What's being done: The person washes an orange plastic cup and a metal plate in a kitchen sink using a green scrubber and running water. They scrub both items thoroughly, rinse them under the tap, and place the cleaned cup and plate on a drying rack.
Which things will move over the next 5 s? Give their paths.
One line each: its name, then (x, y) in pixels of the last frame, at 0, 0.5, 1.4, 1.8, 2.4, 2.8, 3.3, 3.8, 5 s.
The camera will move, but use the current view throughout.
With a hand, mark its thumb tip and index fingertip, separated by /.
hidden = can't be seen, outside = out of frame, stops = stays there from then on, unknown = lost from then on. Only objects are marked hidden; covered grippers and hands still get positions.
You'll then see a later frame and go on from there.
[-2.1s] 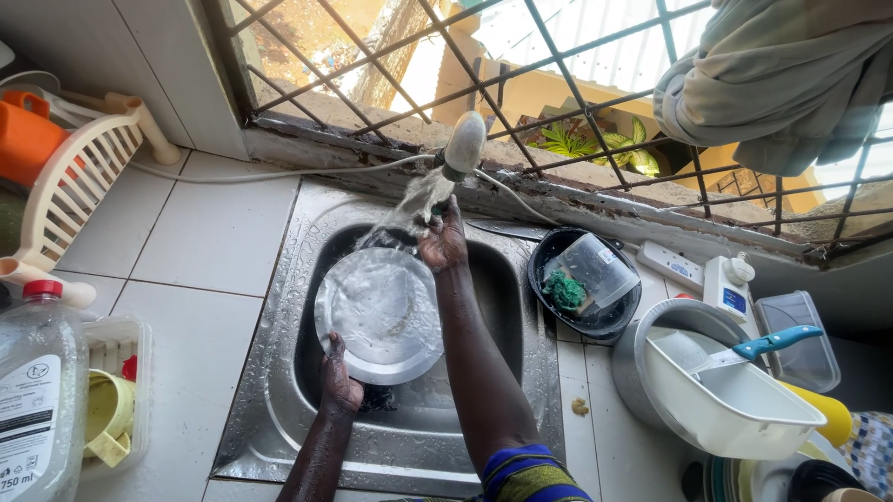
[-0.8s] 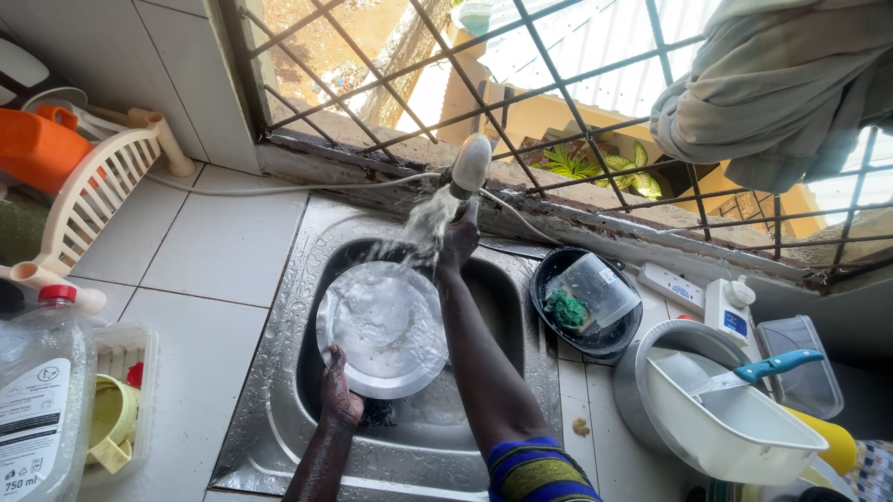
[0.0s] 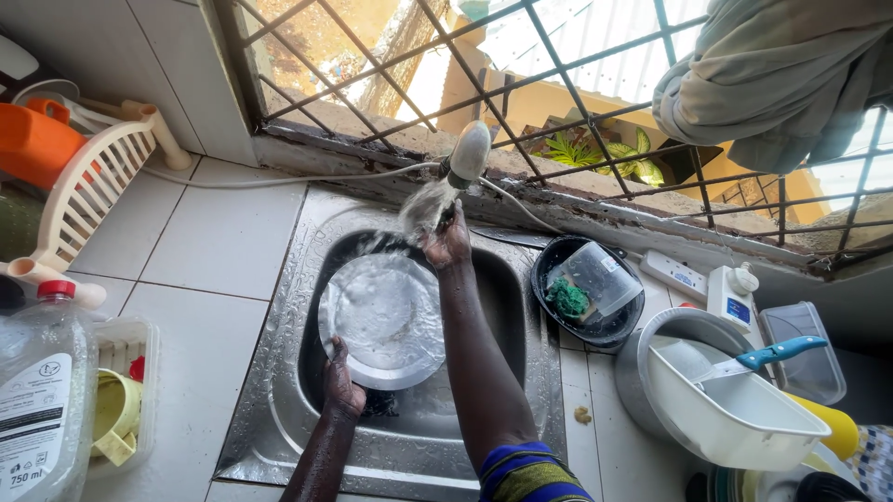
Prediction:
round metal plate: (384, 321) (383, 320) (384, 319) (384, 320) (396, 307) (400, 305) (430, 313) (437, 311) (424, 304)
left hand: (337, 337)/(345, 331) (337, 337)/(344, 331) (341, 331)/(342, 337) (341, 329)/(342, 334) (351, 300)/(335, 305) (349, 296)/(345, 310) (397, 237)/(388, 241) (430, 242)/(433, 230) (352, 257)/(390, 265)
right hand: (458, 197)/(440, 190) (460, 198)/(446, 205) (459, 187)/(445, 198) (460, 190)/(443, 202) (350, 304)/(363, 270) (456, 282)/(464, 264) (492, 328)/(498, 316) (499, 327)/(500, 319) (490, 324)/(478, 324)

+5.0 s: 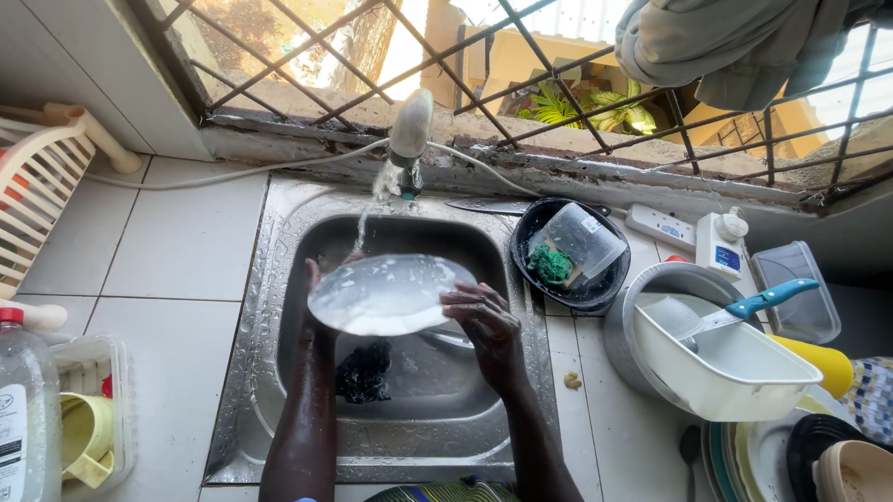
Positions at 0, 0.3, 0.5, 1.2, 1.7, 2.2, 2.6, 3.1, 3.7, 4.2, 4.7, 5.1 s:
round metal plate: (391, 294) (392, 285) (375, 290) (398, 280) (388, 273) (362, 293) (376, 321) (366, 298) (369, 312) (419, 319) (473, 305) (473, 309)
left hand: (314, 251)/(358, 254) (326, 260)/(332, 258) (317, 261)/(321, 268) (342, 286)/(350, 294) (328, 268)/(330, 272) (321, 283)/(317, 274) (321, 303)/(333, 305) (309, 300)/(326, 294) (313, 305)/(311, 306) (364, 312)/(363, 308) (364, 318)/(366, 310) (379, 328)/(358, 307)
right hand: (453, 313)/(441, 313) (472, 296)/(462, 283) (453, 303)/(452, 286) (440, 241)/(439, 232) (450, 250)/(448, 246) (396, 253)/(398, 247) (331, 274)/(330, 238) (312, 329)/(316, 276) (424, 276)/(423, 273) (431, 297)/(438, 257) (496, 276)/(509, 246) (495, 284)/(512, 255)

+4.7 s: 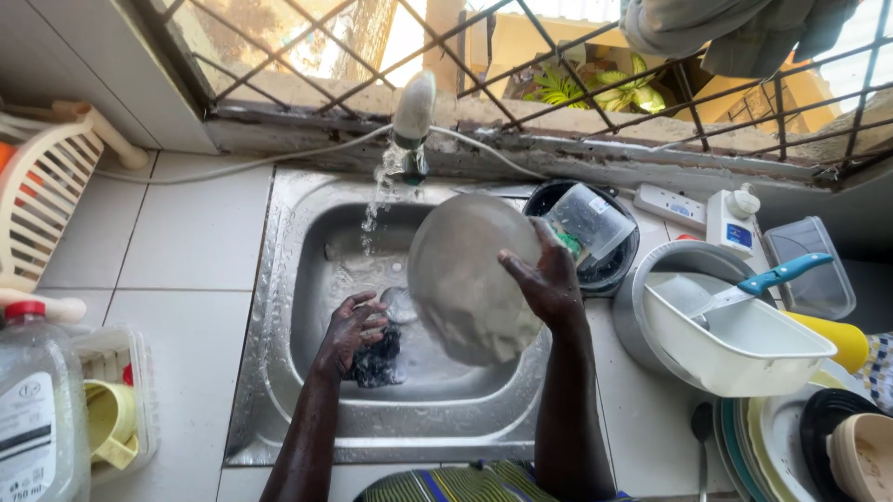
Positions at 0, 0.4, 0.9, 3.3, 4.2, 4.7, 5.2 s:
round metal plate: (477, 279) (477, 283) (448, 314) hidden hidden hidden hidden
left hand: (370, 298)/(373, 291) (386, 308)/(364, 288) (407, 326)/(394, 294) unknown
right hand: (499, 249)/(512, 220) (499, 258)/(515, 229) (479, 314)/(480, 305) (519, 319)/(500, 312) (731, 336)/(734, 333) (696, 397)/(665, 380) (710, 391)/(703, 378)

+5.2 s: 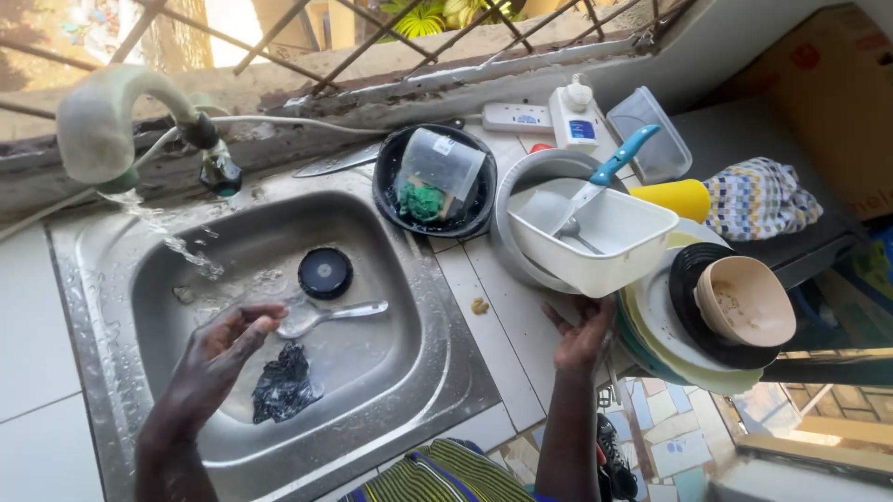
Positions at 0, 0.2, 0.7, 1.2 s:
metal pot stacked with white tub and utensils: (579, 224) (578, 227) (571, 259) (503, 298)
left hand: (273, 328)/(291, 315) (340, 325)/(353, 312) (327, 338)/(341, 331) (330, 343)/(359, 314)
right hand: (606, 296)/(600, 282) (604, 285)/(599, 277) (605, 308)/(614, 290) (588, 323)/(582, 306)

